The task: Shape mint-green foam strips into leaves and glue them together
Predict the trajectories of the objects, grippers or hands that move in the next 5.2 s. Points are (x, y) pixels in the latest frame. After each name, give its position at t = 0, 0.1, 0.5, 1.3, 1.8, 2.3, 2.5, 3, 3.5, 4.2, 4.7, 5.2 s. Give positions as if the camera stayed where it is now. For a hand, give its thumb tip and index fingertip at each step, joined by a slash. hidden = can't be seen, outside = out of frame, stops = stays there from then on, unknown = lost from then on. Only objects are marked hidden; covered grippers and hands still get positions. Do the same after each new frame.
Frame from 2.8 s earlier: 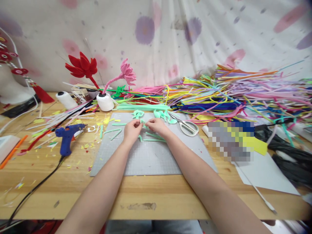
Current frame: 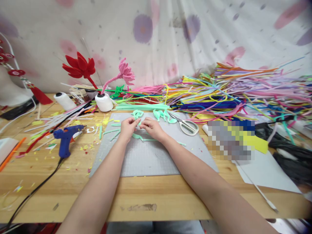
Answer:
left hand: (141, 119)/(137, 125) (142, 119)/(137, 125) (143, 118)/(141, 121) (142, 118)/(141, 118) (143, 120)/(143, 117) (142, 118)/(140, 117) (144, 120)/(141, 118) (146, 122)/(143, 120) (139, 119)/(138, 117) (143, 119)/(141, 118) stops

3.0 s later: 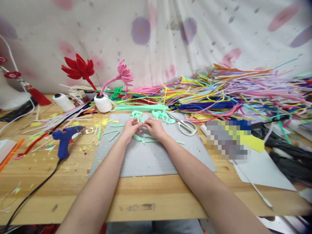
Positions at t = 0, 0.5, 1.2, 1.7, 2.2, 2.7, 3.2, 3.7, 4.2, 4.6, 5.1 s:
mint-green pipe-cleaner leaf: (141, 121) (139, 121) (140, 124) (141, 122) (141, 122) (140, 122) (147, 118) (143, 121) stops
bent mint-green pipe-cleaner piece: (139, 138) (139, 138) (139, 138) (139, 138) (139, 138) (139, 138) (140, 140) (140, 125) (143, 124) (142, 121) (143, 121)
left hand: (145, 123)/(141, 120) (138, 120)/(137, 118) (141, 120)/(140, 119) (143, 122)/(139, 119) (142, 120)/(139, 120) (142, 121)/(140, 121) (139, 133)/(135, 135) (139, 121)/(134, 119) (143, 121)/(142, 120) (144, 123)/(144, 123) (145, 124)/(145, 123)
right hand: (142, 124)/(143, 127) (140, 126)/(141, 128) (139, 128)/(142, 131) (141, 126)/(143, 129) (141, 126)/(142, 129) (140, 126)/(142, 128) (145, 121)/(149, 123) (142, 123)/(144, 127) (143, 122)/(146, 125) stops

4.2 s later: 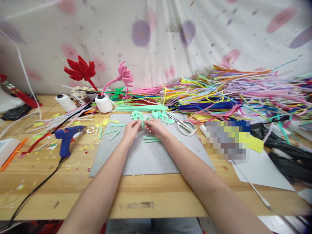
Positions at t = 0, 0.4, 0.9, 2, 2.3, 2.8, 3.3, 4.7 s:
mint-green pipe-cleaner leaf: (144, 121) (143, 119) (144, 119) (144, 120) (144, 120) (145, 123) (147, 122) (145, 128)
bent mint-green pipe-cleaner piece: (142, 124) (141, 121) (142, 121) (143, 122) (144, 123) (145, 126) (146, 125) (144, 133)
left hand: (143, 121)/(142, 120) (144, 123)/(144, 123) (145, 124)/(144, 123) (148, 125)/(147, 129) (146, 126)/(148, 130) (146, 129)/(143, 134) (147, 125)/(146, 129) (146, 125)/(147, 121)
right hand: (143, 122)/(146, 125) (143, 120)/(145, 123) (144, 122)/(146, 123) (143, 119)/(146, 123) (146, 117)/(145, 119) (145, 120)/(142, 118) (146, 118)/(149, 118) (145, 123)/(146, 125)

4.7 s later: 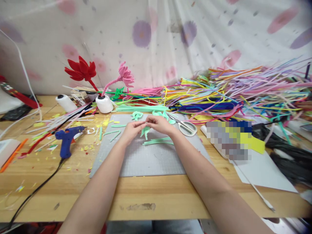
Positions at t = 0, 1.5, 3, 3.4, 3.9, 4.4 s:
mint-green pipe-cleaner leaf: (146, 129) (139, 122) (137, 121) (140, 122) stops
bent mint-green pipe-cleaner piece: (145, 133) (140, 126) (139, 132) stops
left hand: (147, 125)/(148, 122) (139, 117)/(140, 117) (137, 118)/(137, 116) (140, 120)/(141, 118) (141, 120)/(142, 119) (138, 119)/(139, 117)
right hand: (146, 124)/(147, 125) (142, 123)/(141, 126) (142, 121)/(143, 119) (142, 121)/(144, 122) (142, 121)/(142, 122) (140, 122)/(141, 123)

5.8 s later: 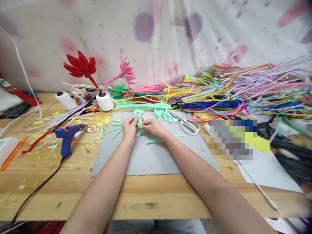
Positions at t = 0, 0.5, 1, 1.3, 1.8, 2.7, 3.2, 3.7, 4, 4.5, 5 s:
bent mint-green pipe-cleaner piece: (140, 132) (144, 132) (144, 133) (144, 133) (147, 136) stops
left hand: (139, 116)/(140, 115) (147, 122)/(149, 121) (147, 121)/(149, 119) (142, 118)/(144, 117) (143, 119)/(144, 119) (137, 115)/(140, 117) (139, 116)/(142, 116) (139, 116)/(141, 115) (140, 116)/(141, 116) (139, 115)/(140, 116) (137, 114)/(138, 114)
right hand: (139, 127)/(139, 129) (145, 122)/(144, 125) (144, 122)/(142, 124) (143, 127)/(142, 128) (144, 129)/(145, 131) (140, 126)/(140, 127) (141, 125)/(142, 127) (140, 127)/(138, 128) (141, 127)/(138, 128) (140, 129)/(137, 129) (137, 126)/(136, 128)

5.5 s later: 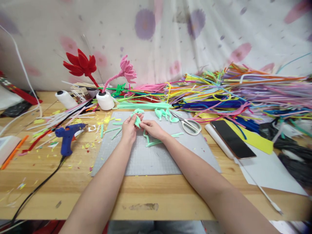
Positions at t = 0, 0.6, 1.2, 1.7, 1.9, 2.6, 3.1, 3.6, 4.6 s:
mint-green pipe-cleaner leaf: (137, 121) (138, 121) (138, 120) (142, 119) (142, 119) (140, 117) (139, 117) (145, 121) (142, 123)
left hand: (136, 114)/(138, 114) (137, 114)/(137, 113) (137, 114)/(138, 114) (137, 116)/(144, 111) (139, 117)/(144, 110) (144, 118)/(150, 117) (142, 117)/(148, 117) (146, 119)/(150, 123) (119, 124)/(115, 130)
right hand: (139, 124)/(139, 129) (140, 123)/(139, 128) (138, 126)/(137, 129) (144, 125)/(143, 130) (145, 126)/(144, 130) (141, 123)/(142, 128) (143, 125)/(143, 123) (146, 117)/(144, 116) (158, 114)/(155, 113)

